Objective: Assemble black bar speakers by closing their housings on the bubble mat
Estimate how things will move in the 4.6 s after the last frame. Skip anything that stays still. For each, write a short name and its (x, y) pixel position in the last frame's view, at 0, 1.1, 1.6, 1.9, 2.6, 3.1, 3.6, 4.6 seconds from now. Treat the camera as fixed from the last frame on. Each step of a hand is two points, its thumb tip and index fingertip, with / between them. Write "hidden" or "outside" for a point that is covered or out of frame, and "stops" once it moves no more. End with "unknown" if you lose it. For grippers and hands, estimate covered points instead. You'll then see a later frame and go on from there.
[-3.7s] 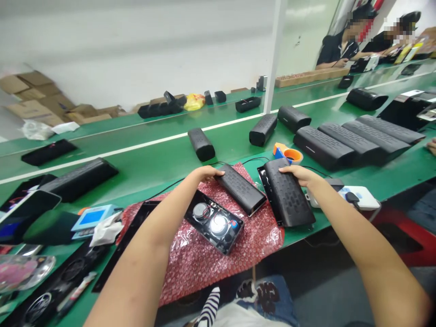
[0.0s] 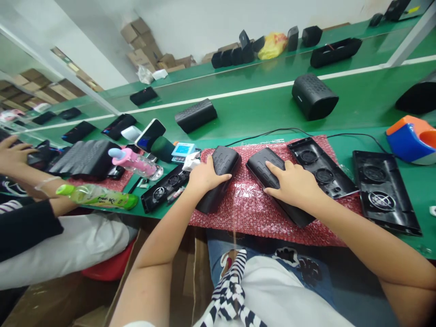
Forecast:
black curved speaker housing cover: (218, 179) (220, 177) (221, 177) (221, 176) (221, 176) (219, 175) (219, 199) (227, 194)
black bar speaker: (281, 187) (277, 183) (276, 181) (275, 181) (276, 180) (277, 181) (272, 191) (262, 190)
left hand: (233, 175)/(210, 155) (232, 174)/(212, 155) (235, 179)/(212, 154) (233, 180)/(213, 153) (232, 179)/(213, 154) (230, 178)/(213, 153) (213, 191)/(217, 184) (221, 184)/(220, 177)
right hand: (264, 188)/(267, 162) (262, 187)/(265, 161) (260, 186)/(264, 160) (261, 187)/(264, 161) (262, 186)/(266, 159) (265, 179)/(268, 159) (263, 192)/(269, 173) (253, 184)/(258, 163)

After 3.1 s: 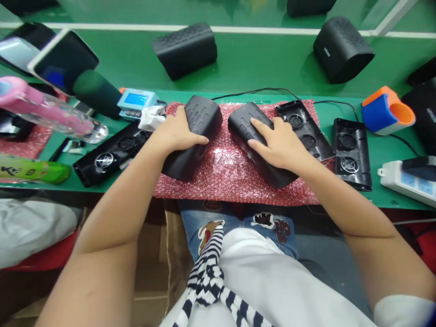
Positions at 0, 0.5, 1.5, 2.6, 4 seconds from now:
black curved speaker housing cover: (193, 137) (194, 167) (203, 160) (202, 161) (206, 158)
black bar speaker: (263, 145) (257, 156) (245, 156) stops
left hand: (207, 142)/(182, 107) (185, 155)/(190, 149) (195, 146)/(194, 140) (201, 158)/(183, 139) (208, 156)/(194, 137)
right hand: (251, 141)/(255, 118) (249, 156)/(254, 136) (236, 147)/(242, 124) (241, 148)/(243, 123) (241, 150)/(242, 123)

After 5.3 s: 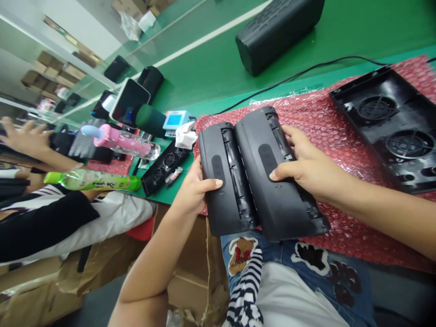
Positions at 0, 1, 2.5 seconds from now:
black curved speaker housing cover: (227, 179) (242, 173) (203, 147)
black bar speaker: (279, 174) (303, 168) (240, 139)
left hand: (224, 181)/(216, 154) (242, 165)/(215, 134) (200, 142)/(194, 120)
right hand: (269, 171)/(270, 130) (296, 190)/(297, 159) (228, 150)/(242, 107)

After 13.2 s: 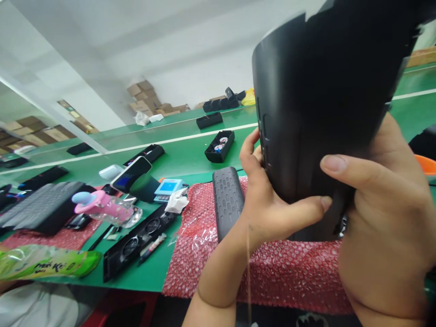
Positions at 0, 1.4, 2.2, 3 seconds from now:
left hand: (355, 202)/(264, 127) (361, 206)/(263, 129) (361, 209)/(261, 126) (366, 209)/(262, 123)
right hand: (320, 161)/(329, 102) (322, 163)/(328, 106) (317, 161)/(325, 108) (318, 160)/(324, 109)

